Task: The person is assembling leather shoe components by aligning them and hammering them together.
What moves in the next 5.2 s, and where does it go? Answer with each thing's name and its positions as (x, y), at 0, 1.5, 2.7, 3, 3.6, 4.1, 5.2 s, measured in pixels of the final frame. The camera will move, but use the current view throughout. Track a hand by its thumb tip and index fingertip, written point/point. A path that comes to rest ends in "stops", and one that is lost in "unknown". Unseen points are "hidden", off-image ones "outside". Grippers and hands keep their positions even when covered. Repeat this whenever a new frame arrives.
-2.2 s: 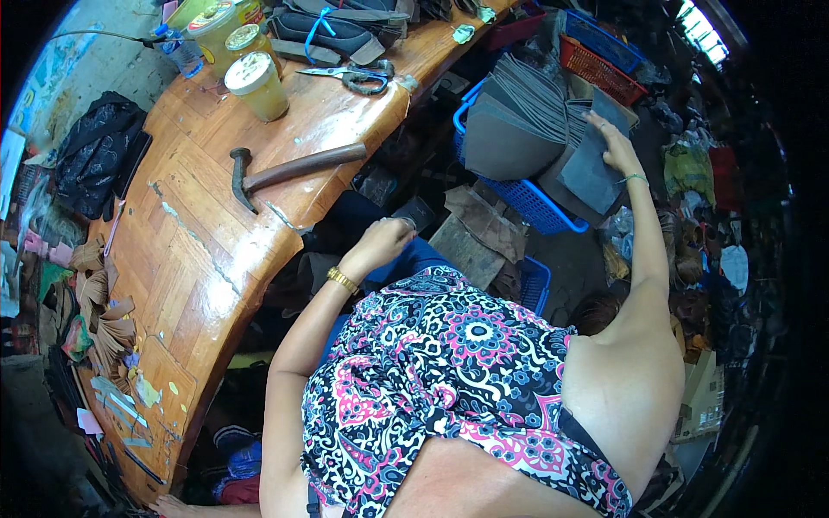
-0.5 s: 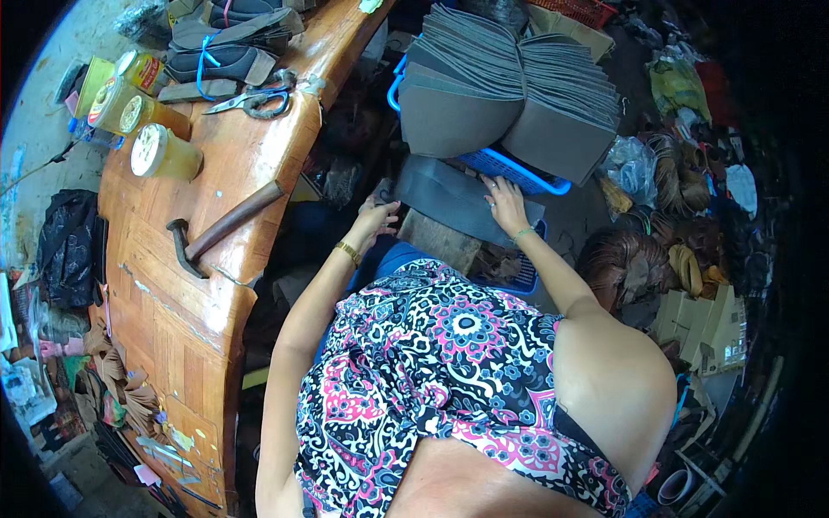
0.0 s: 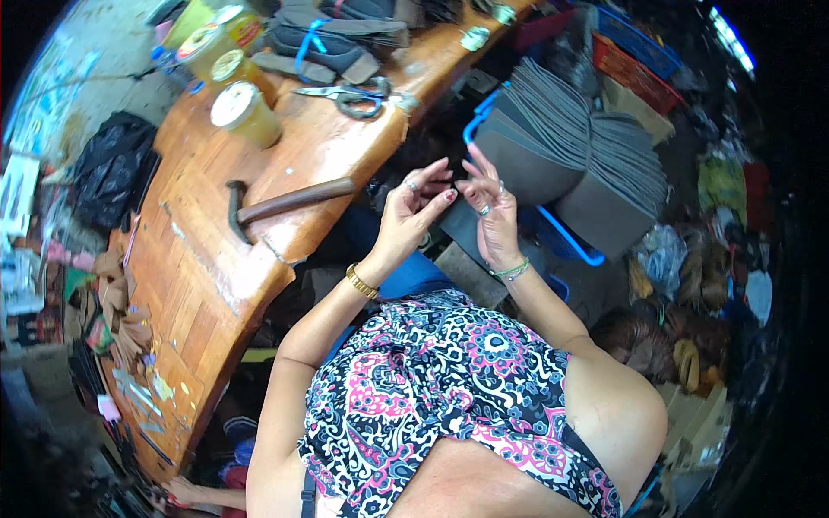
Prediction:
left hand: (446, 197)/(445, 165) (253, 205)/(257, 207) (244, 217)/(289, 221) (241, 210)/(289, 187) (282, 202)/(278, 203) (281, 223)/(285, 223) (327, 272)/(313, 259)
right hand: (473, 194)/(456, 180) (269, 213)/(236, 171) (281, 328)/(243, 216) (273, 297)/(253, 188) (276, 278)/(266, 161) (366, 144)/(269, 154) (387, 137)/(287, 128)

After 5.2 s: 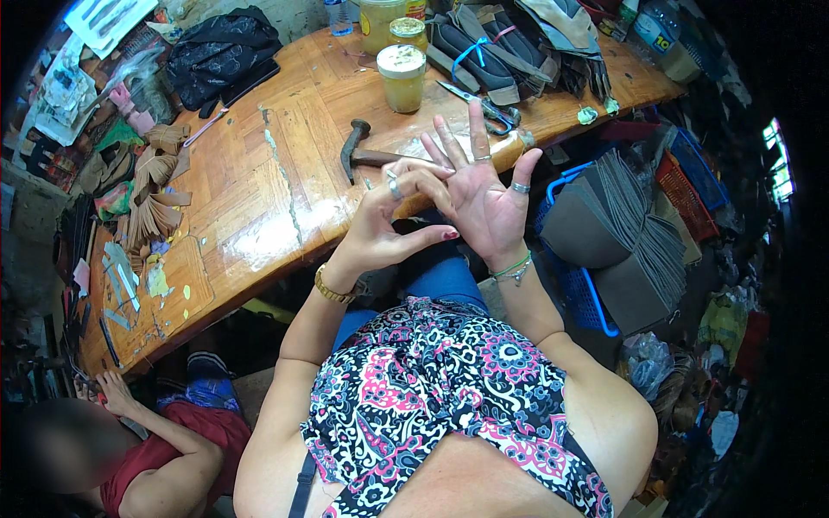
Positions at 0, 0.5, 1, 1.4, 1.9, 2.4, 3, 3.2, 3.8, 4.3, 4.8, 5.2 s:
wooden-handled hammer: (385, 159) (385, 159) (385, 159) (385, 159) (385, 159) (385, 159) (385, 159) (385, 159) (453, 132) (513, 148) stops
left hand: (454, 227)/(446, 211) (453, 180)/(446, 174) (433, 175)/(430, 168) (418, 208)/(418, 208) (435, 150)/(443, 155) (407, 143)/(414, 143) (331, 165)/(340, 176) (345, 180)/(356, 193) (394, 195)/(399, 203) (566, 248)/(574, 245) (560, 290)/(560, 287) (547, 284)/(536, 283)
right hand: (549, 151)/(466, 103) (539, 177)/(436, 121) (530, 179)/(440, 125) (431, 199)/(439, 129) (428, 199)/(431, 137) (423, 199)/(413, 140) (426, 179)/(400, 156) (413, 178)/(403, 149) (460, 168)/(464, 151) (576, 268)/(571, 251) (564, 309)/(559, 299) (532, 345)/(526, 343)

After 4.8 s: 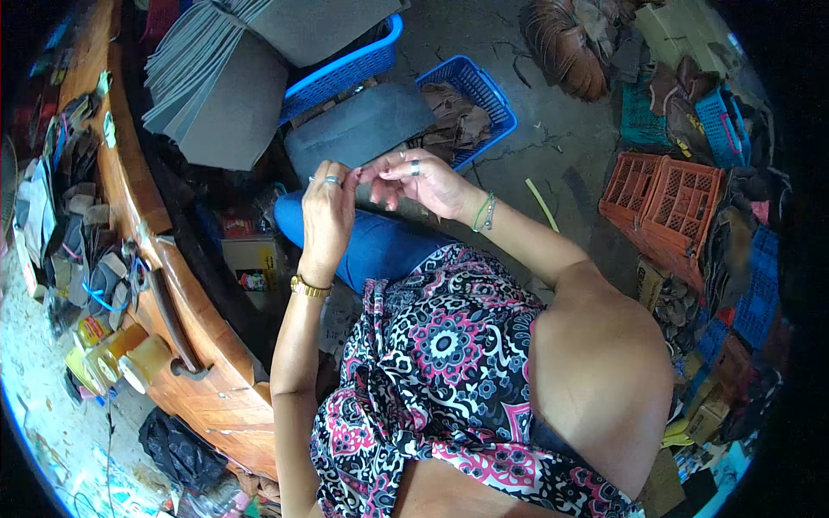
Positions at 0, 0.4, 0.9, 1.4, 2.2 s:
bunch of brown leather pieces: (453, 119) (453, 119) (453, 119) (461, 110) (476, 100)
left hand: (354, 173)/(347, 176) (348, 174)/(343, 195) (392, 141)/(386, 118) (397, 145)/(388, 113) (388, 138)/(381, 117)
right hand: (386, 170)/(368, 176) (459, 120)/(456, 123) (438, 114)/(450, 126) (441, 102)/(447, 110) (495, 95)/(500, 95)

